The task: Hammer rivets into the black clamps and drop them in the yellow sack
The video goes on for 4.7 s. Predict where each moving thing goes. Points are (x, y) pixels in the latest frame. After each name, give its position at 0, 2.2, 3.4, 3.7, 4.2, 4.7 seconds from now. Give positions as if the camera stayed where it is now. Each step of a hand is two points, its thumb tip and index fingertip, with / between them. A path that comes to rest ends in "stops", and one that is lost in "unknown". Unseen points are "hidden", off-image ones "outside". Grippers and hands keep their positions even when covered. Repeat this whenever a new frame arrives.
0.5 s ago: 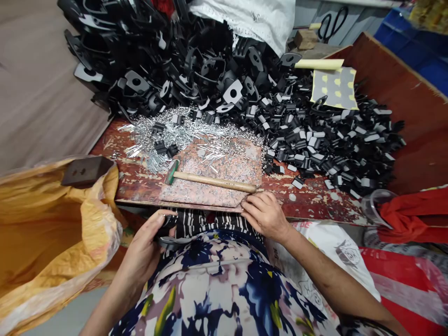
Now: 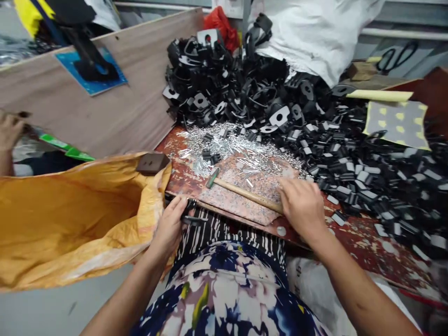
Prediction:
black clamp with holed plate: (279, 117) (284, 119) (273, 206) (265, 205) (256, 198) (270, 206)
small black clip: hidden hidden (287, 204) (268, 212) (253, 207) (272, 215)
left hand: (190, 198)/(190, 203) (173, 215)/(180, 207) (274, 213)/(272, 218) (269, 211)/(269, 216) (255, 210)/(252, 215) (271, 219)/(262, 226)
right hand: (278, 196)/(274, 192) (296, 125)/(284, 127) (297, 207)/(289, 202) (275, 212)/(268, 208) (308, 206)/(303, 204) (285, 214)/(281, 214)

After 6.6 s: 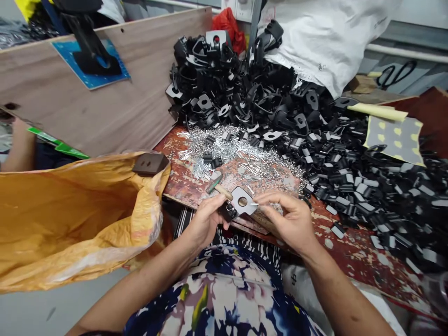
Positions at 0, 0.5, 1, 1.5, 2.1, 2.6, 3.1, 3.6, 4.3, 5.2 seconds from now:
green-headed hammer with wooden handle: (248, 214) (248, 214) (248, 214) (243, 206) (230, 204) (233, 198) (261, 194) stops
black clamp with holed plate: (240, 203) (240, 200) (220, 220) (196, 206) (196, 205) hidden hidden hidden hidden hidden
black clamp with holed plate: (272, 135) (272, 135) (272, 135) (272, 135) (272, 135) (272, 135) (272, 135) (263, 139) (262, 211) (269, 208)
small black clip: hidden hidden hidden hidden hidden hidden hidden hidden (326, 203) (283, 194)
silver rivet pin: (254, 204) (235, 208) (227, 220) hidden hidden hidden hidden hidden hidden hidden
left hand: (227, 197)/(232, 205) (235, 199)/(236, 207) (212, 224)/(212, 217) (191, 200)/(197, 206) (191, 198)/(193, 210) unknown
right hand: (263, 204)/(259, 205) (242, 213)/(236, 215) (231, 219)/(229, 225) (247, 210)/(248, 207) (243, 218)/(231, 199) (243, 207)/(235, 195) (257, 176)/(250, 176) (272, 155)/(260, 152) (321, 204)/(318, 198) (286, 199)/(275, 193)

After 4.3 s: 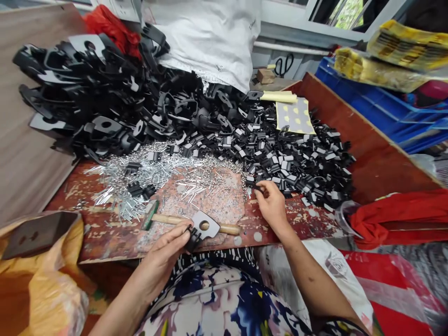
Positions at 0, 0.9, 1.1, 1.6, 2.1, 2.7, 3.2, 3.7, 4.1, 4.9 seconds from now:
black clamp with holed plate: (202, 228) (202, 226) (205, 223) (197, 220) (191, 231) (178, 240) (147, 241) (143, 238) (146, 236) (116, 273)
small black clip: (260, 189) (218, 201) (208, 219) (199, 228) (187, 240) (169, 251) (135, 259) hidden hidden hidden
left hand: (189, 231)/(194, 226) (199, 237)/(199, 239) (206, 228)/(209, 229) (198, 232)/(201, 238) (188, 243)/(190, 247) (175, 251)/(168, 269) (127, 252)/(138, 256) (133, 245)/(144, 248) (141, 245)/(143, 252) (98, 269)/(120, 259)
right hand: (257, 192)/(253, 188) (222, 205)/(210, 203) (214, 213)/(202, 212) (208, 231)/(194, 225) (228, 181)/(226, 184) (197, 212)/(192, 216) (191, 205)/(182, 210) (147, 250)/(137, 259) (132, 270)/(134, 273) (198, 229)/(203, 224)

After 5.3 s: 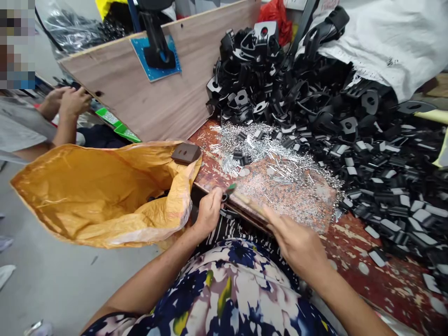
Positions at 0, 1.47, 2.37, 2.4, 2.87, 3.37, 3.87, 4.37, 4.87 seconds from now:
green-headed hammer with wooden handle: (259, 210) (279, 183) (289, 191) stops
speckled pink stone slab: (286, 196) (268, 198) (291, 200) stops
black clamp with holed plate: hidden hidden (266, 159) (258, 174) (275, 209) (287, 210) (301, 212) (291, 216) (283, 211)
small black clip: hidden hidden hidden hidden (388, 257) (359, 230) (302, 217) (289, 221) (277, 215)
right hand: (279, 227)/(271, 205) (279, 186)/(277, 178) (298, 167)/(285, 157) (285, 179)/(274, 171) (385, 254)/(395, 260) (367, 237)/(356, 226) (310, 217)/(302, 210) (294, 226)/(286, 213) (331, 203)/(321, 200)

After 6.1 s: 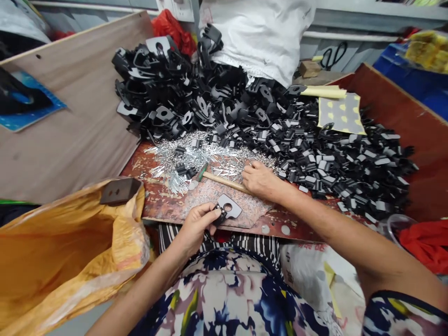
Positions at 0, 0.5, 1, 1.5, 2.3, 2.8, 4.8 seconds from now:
black clamp with holed plate: (227, 208) (220, 202) (220, 205) (218, 203) (214, 203) (186, 223) hidden
small black clip: (220, 215) (209, 210) (211, 214) (209, 213) (188, 217) (175, 219) hidden
silver rivet pin: hidden (234, 193) (226, 199) (227, 200) (209, 215) hidden hidden
left hand: (223, 211)/(217, 221) (207, 197)/(210, 203) (214, 200)/(216, 209) (210, 200)/(214, 207) (209, 203)/(210, 210) (181, 223)/(176, 215) (123, 238)/(129, 233)
right hand: (245, 180)/(249, 189) (244, 194)/(237, 195) (229, 203)/(225, 200) (230, 202)/(230, 201) (216, 213)/(213, 221) (219, 201)/(215, 202) (237, 166)/(233, 171)

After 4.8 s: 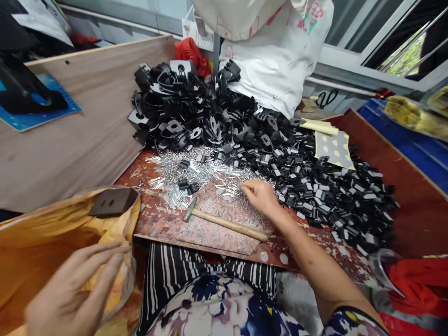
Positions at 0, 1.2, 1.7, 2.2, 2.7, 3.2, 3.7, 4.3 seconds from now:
black clamp with holed plate: hidden (231, 223) (229, 235) (248, 229) (245, 235) (233, 224) (240, 236) (222, 225)
small black clip: hidden hidden (261, 216) (262, 224) (245, 240) (230, 233) (224, 233) (215, 233)
left hand: (118, 263)/(124, 256) (226, 222)/(224, 222) (221, 233)/(221, 237) (248, 238)/(245, 239) (246, 239)/(246, 242) (234, 235)/(232, 237) (247, 256)/(245, 265) (218, 232)/(209, 240)
right hand: (243, 187)/(238, 192) (288, 181)/(285, 182) (267, 215)/(261, 207) (256, 220)/(249, 217) (249, 236)/(239, 230) (268, 209)/(259, 207) (248, 261)/(248, 247) (236, 209)/(234, 212)

